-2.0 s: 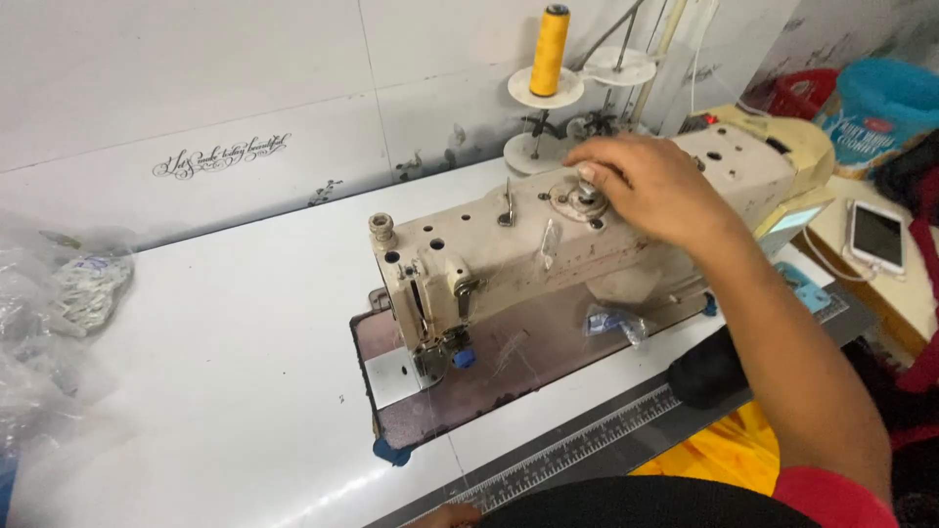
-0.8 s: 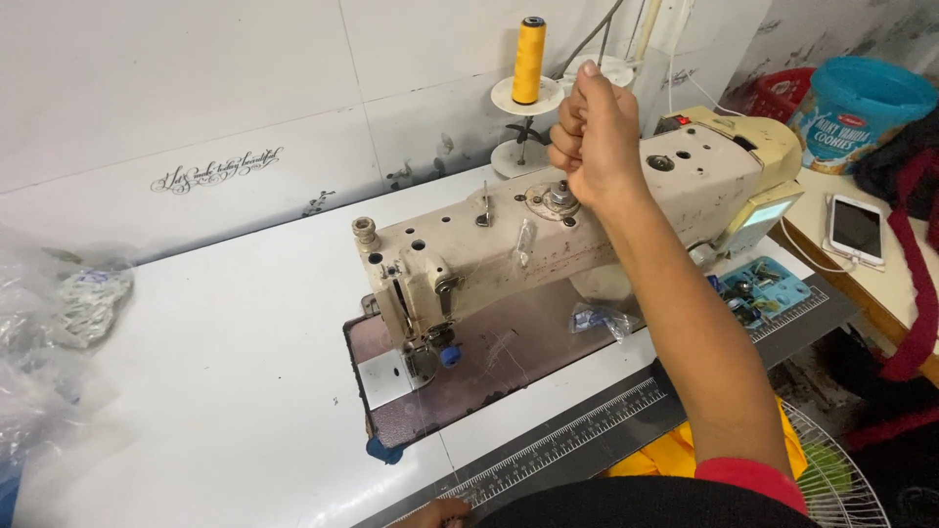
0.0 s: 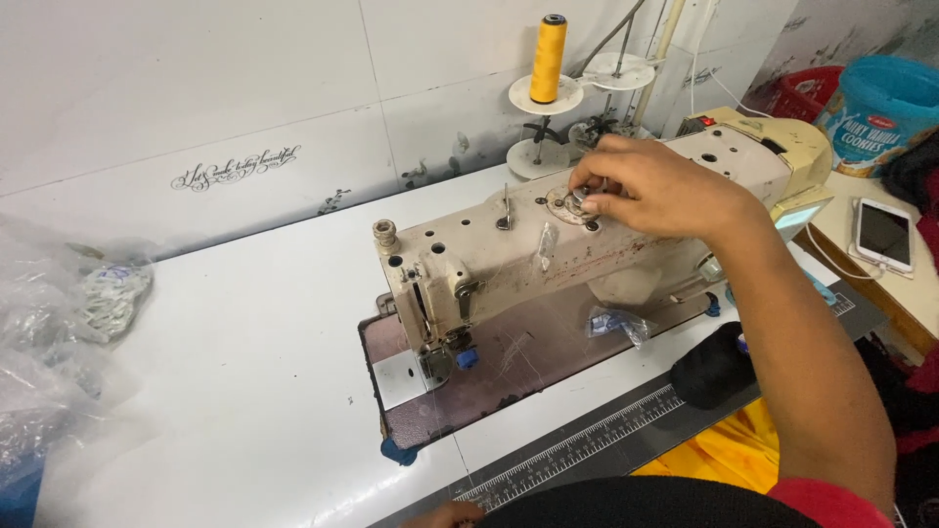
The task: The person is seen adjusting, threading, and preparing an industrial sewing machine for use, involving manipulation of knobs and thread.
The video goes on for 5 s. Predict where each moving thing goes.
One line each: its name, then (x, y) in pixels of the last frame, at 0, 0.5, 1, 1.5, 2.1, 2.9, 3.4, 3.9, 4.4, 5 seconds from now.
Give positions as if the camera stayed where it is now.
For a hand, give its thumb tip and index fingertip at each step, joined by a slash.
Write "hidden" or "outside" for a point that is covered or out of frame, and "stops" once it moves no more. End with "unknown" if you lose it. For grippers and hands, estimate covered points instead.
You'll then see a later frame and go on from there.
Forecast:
left hand: outside/(490, 519) outside/(488, 512) outside/(492, 521) (473, 526)/(492, 515) (476, 524)/(492, 519) outside unknown
right hand: (586, 207)/(574, 193) (587, 208)/(594, 165) (582, 194)/(572, 187) (578, 192)/(585, 193) (583, 191)/(586, 191) (553, 342)/(550, 302) (477, 447)/(448, 447) unknown

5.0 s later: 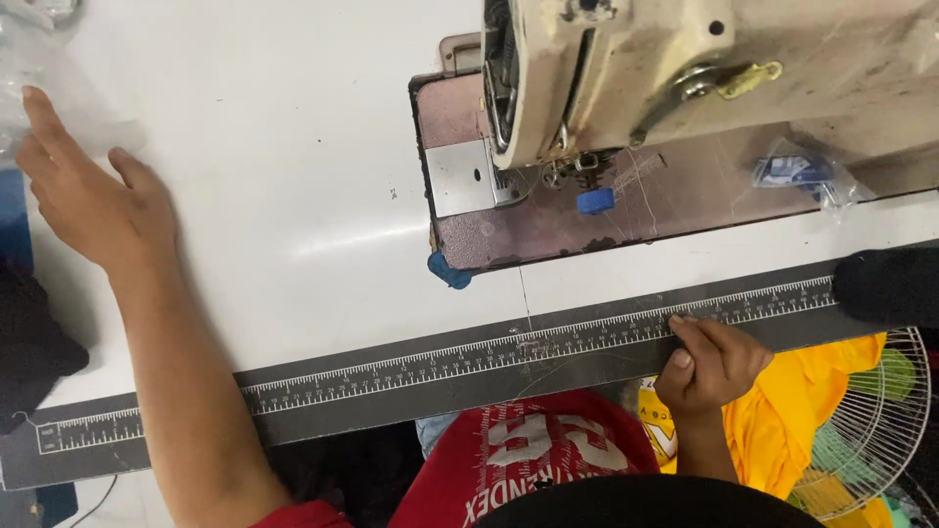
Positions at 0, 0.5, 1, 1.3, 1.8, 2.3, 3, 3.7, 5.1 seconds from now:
crumpled clear plastic bag: (41, 88) (41, 88) (41, 88) (41, 88) (41, 88) (41, 88) (41, 88) (41, 88) outside
right hand: (685, 354)/(675, 318) (685, 349)/(673, 317) (692, 349)/(675, 321) (690, 352)/(674, 322) (696, 366)/(679, 317) (758, 392)/(748, 364) (566, 439)/(554, 411) (586, 277)/(591, 273) (64, 70)/(56, 64)

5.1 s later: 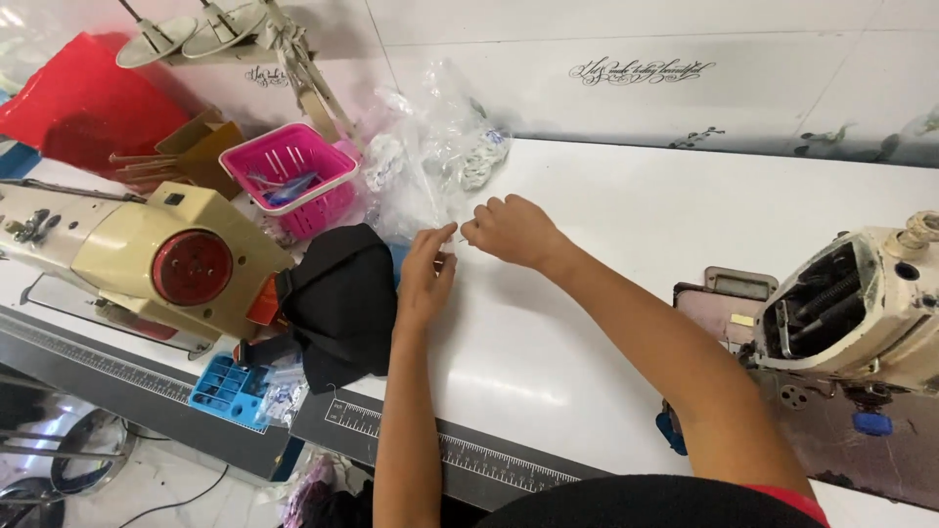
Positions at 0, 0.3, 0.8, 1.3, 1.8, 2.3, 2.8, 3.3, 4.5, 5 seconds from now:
metal thread snips: hidden hidden hidden (484, 238) (488, 230) (478, 238) (494, 232) (469, 240) stops
left hand: (449, 257)/(456, 225) (457, 264)/(460, 225) (454, 272)/(452, 229) (455, 272)/(449, 229) (455, 271)/(447, 225) (458, 272)/(450, 227) (451, 278)/(440, 220) (453, 282)/(436, 216) (459, 295)/(433, 218) (457, 294)/(419, 208)
right hand: (486, 234)/(487, 231) (474, 242)/(476, 242) (487, 245)/(484, 246) (470, 249)/(471, 248) (482, 238)/(483, 239) (472, 246)/(475, 249) (488, 239)/(488, 239) (479, 238)/(477, 241) (477, 245)/(478, 245) (483, 242)/(488, 247)

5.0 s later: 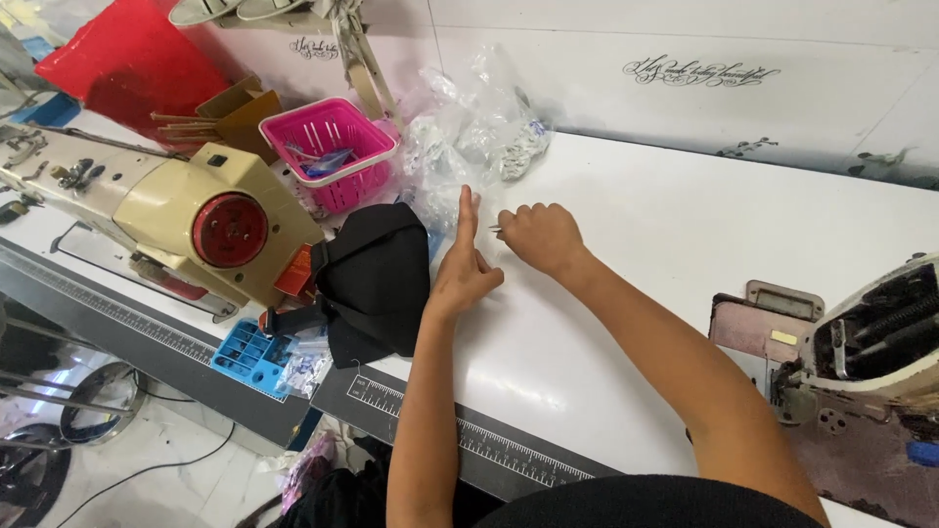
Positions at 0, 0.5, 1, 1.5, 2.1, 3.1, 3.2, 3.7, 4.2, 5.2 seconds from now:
metal thread snips: (502, 227) (508, 233) (515, 250) (519, 239) (509, 217) (753, 451) (871, 498) outside outside outside
small clear plastic strip: hidden hidden hidden hidden hidden (714, 419) (836, 448) outside outside outside
left hand: (492, 275)/(462, 186) (499, 276)/(460, 188) (457, 243)/(446, 208) (474, 240)/(479, 242) (463, 233)/(469, 212) (538, 234)/(527, 182) (602, 258)/(591, 208) outside outside outside
right hand: (519, 228)/(523, 233) (485, 226)/(491, 242) (479, 225)/(488, 222) (483, 220)/(487, 229) (503, 240)/(501, 239) (710, 454)/(705, 419) (812, 486)/(811, 433) outside outside outside

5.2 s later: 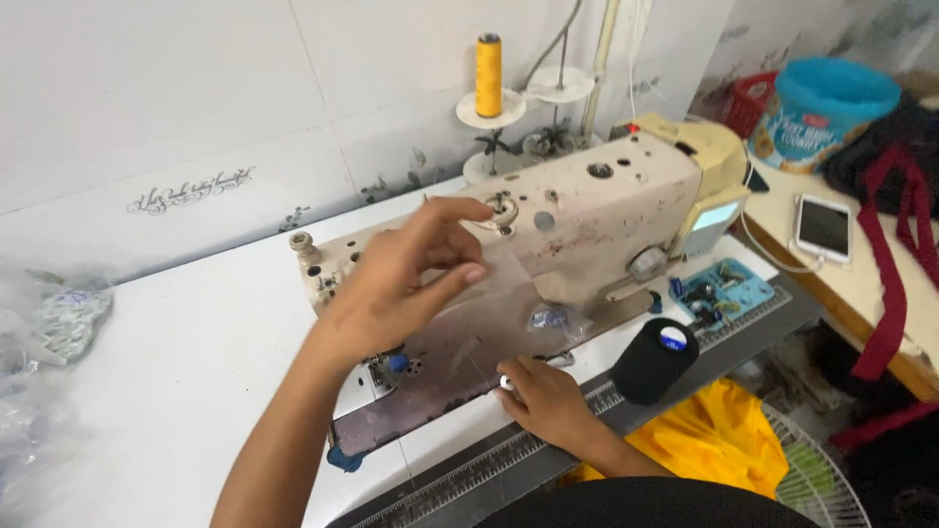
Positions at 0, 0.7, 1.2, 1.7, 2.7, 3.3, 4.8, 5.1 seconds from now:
small clear plastic strip: (502, 273) (502, 186) (506, 177) (502, 185) (494, 202) (482, 208) (515, 216) (524, 232)
left hand: (481, 269)/(489, 217) (484, 194)/(498, 152) (470, 195)/(493, 176) (485, 174)/(503, 179) (486, 195)/(479, 198) (461, 206)/(470, 201) (567, 226)/(566, 218) (527, 273)/(530, 275)
right hand: (498, 392)/(503, 370) (512, 191)/(520, 189) (507, 187)/(514, 178) (478, 177)/(485, 157) (497, 207)/(497, 195) (490, 202)/(493, 198) (504, 196)/(507, 197) (505, 199)/(504, 198)

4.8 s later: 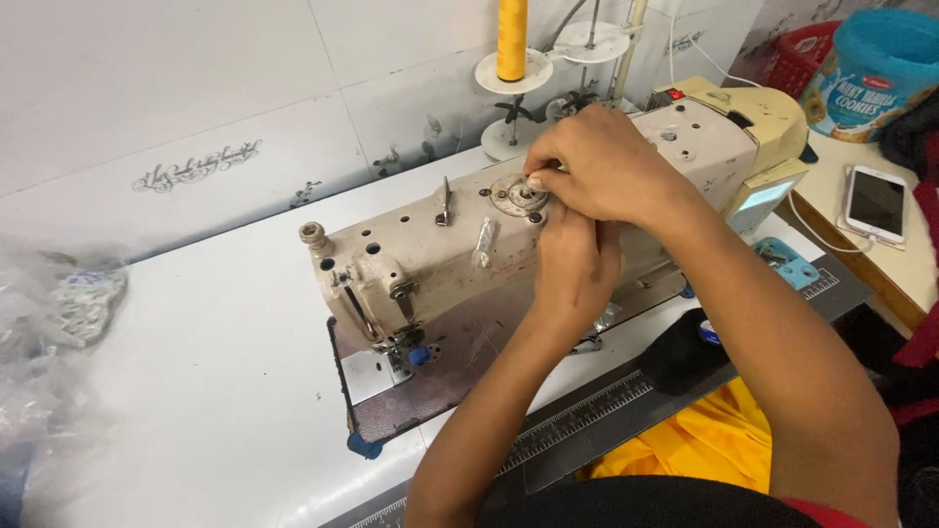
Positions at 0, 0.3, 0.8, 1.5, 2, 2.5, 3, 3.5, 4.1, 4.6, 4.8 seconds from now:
small clear plastic strip: (544, 201) (556, 222) (539, 183) (549, 205) (561, 208) (563, 174) (531, 154) (533, 175) (535, 202) (557, 244) (542, 237)
left hand: (603, 213)/(602, 203) (561, 271)/(564, 273) (540, 180)/(540, 182) (532, 192)/(541, 189) (522, 191)/(538, 194) (525, 180)/(547, 145) (525, 182)/(529, 184) (510, 173)/(503, 170) (537, 228)/(521, 231) (553, 257)/(539, 256) (520, 240)/(512, 236)
right hand: (533, 179)/(535, 180) (533, 183)/(532, 181) (534, 182)/(562, 149) (549, 248)/(568, 227) (595, 243)/(588, 240) (589, 173)/(616, 172) (531, 142)/(544, 120) (531, 146)/(550, 85) (530, 177)/(539, 210) (567, 233)/(557, 229) (572, 213)/(565, 210)

